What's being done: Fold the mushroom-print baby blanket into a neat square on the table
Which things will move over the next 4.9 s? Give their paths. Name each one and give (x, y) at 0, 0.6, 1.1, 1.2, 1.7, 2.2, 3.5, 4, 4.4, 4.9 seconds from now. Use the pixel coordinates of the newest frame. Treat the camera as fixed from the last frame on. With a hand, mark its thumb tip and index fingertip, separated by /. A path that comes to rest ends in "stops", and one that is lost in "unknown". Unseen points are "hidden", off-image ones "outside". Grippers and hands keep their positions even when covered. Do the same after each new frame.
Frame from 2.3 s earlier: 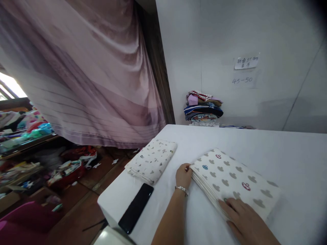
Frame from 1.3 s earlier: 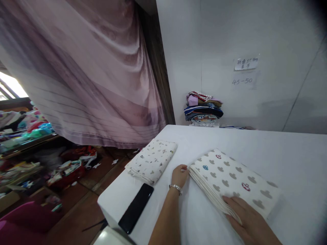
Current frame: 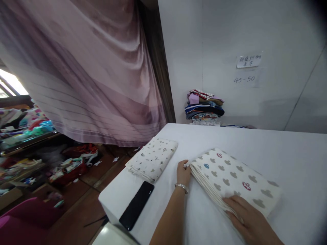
cream mushroom-print baby blanket: (234, 181) (232, 181) (230, 181) (230, 181) (230, 183) (227, 183) (235, 173) (238, 176) stops
left hand: (189, 167)/(188, 161) (193, 169)/(194, 162) (190, 166)/(190, 161) (190, 166)/(190, 160) (188, 169)/(193, 162) (190, 169)/(194, 163) (202, 173)/(197, 166) (202, 174)/(198, 168) (203, 174)/(200, 169) (203, 175)/(201, 170)
right hand: (230, 213)/(223, 202) (230, 213)/(220, 202) (229, 215)/(219, 200) (229, 198)/(220, 184) (224, 178)/(220, 166) (222, 158)/(221, 152) (276, 169)/(275, 166) (272, 209)/(268, 202) (288, 210)/(280, 202) (279, 209)/(269, 197)

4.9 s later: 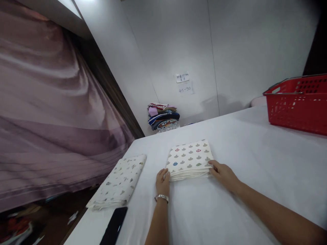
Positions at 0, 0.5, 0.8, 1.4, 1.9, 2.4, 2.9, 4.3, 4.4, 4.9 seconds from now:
left hand: (169, 172)/(167, 170) (168, 173)/(168, 171) (173, 175)/(173, 170) (182, 172)/(183, 172) (181, 175)/(184, 173) (183, 174)/(185, 172) (183, 174)/(185, 172) (185, 174)/(185, 171) (184, 174)/(185, 172) (182, 172)/(185, 174)
right hand: (211, 168)/(208, 164) (209, 173)/(205, 167) (205, 172)/(201, 171) (204, 169)/(204, 173) (204, 173)/(202, 175) (195, 170)/(197, 175) (196, 173)/(196, 175) (197, 169)/(198, 173) (197, 170)/(198, 174) (197, 172)/(197, 176)

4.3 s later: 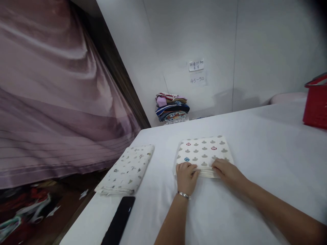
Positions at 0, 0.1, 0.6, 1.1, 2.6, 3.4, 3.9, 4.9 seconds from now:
left hand: (198, 171)/(198, 167) (198, 170)/(199, 168) (196, 168)/(198, 170) (196, 168)/(197, 171) (198, 172)/(201, 171) (198, 173)/(201, 172) (200, 174)/(202, 169) (197, 172)/(198, 174)

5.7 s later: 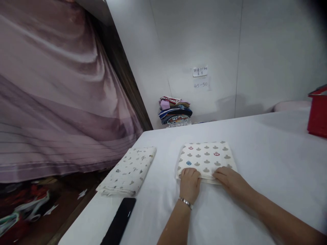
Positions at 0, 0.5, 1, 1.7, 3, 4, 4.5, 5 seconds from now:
left hand: (200, 178)/(201, 178) (192, 178)/(195, 176) (189, 174)/(190, 180) (191, 157)/(186, 150) (198, 148)/(190, 143) (192, 161)/(185, 153) (184, 160)/(179, 162) unknown
right hand: (217, 177)/(212, 179) (212, 171)/(209, 173) (204, 174)/(203, 164) (207, 150)/(208, 143) (209, 148)/(211, 142) (213, 181)/(209, 165) (226, 149)/(226, 143) (220, 147)/(225, 141)

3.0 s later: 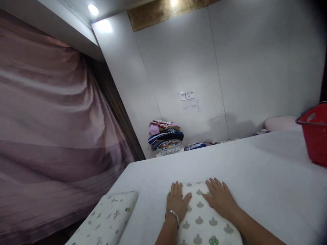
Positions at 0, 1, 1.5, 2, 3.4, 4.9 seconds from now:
cream mushroom-print baby blanket: (203, 216) (201, 222) (200, 218) (200, 219) outside outside
left hand: (190, 194)/(181, 183) (183, 221)/(174, 204) (172, 219)/(167, 219) unknown
right hand: (204, 194)/(206, 182) outside/(205, 229) (225, 197)/(224, 183) (217, 192)/(223, 179) (241, 225)/(235, 209) (212, 243)/(206, 215)

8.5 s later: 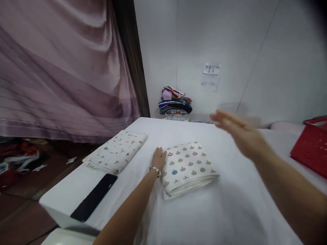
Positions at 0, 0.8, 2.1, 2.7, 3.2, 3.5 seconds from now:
cream mushroom-print baby blanket: (188, 167) (188, 169) (186, 167) (192, 176) (192, 174) (196, 177)
left hand: (166, 152)/(162, 148) (161, 156)/(163, 150) (168, 167)/(160, 160) (176, 178)/(164, 164) (180, 179)/(177, 167) (182, 198)/(183, 189)
right hand: (222, 126)/(215, 118) (199, 145)/(199, 143) (209, 161)/(208, 160) (215, 167)/(218, 160) (219, 168)/(222, 159) (221, 187)/(214, 182)

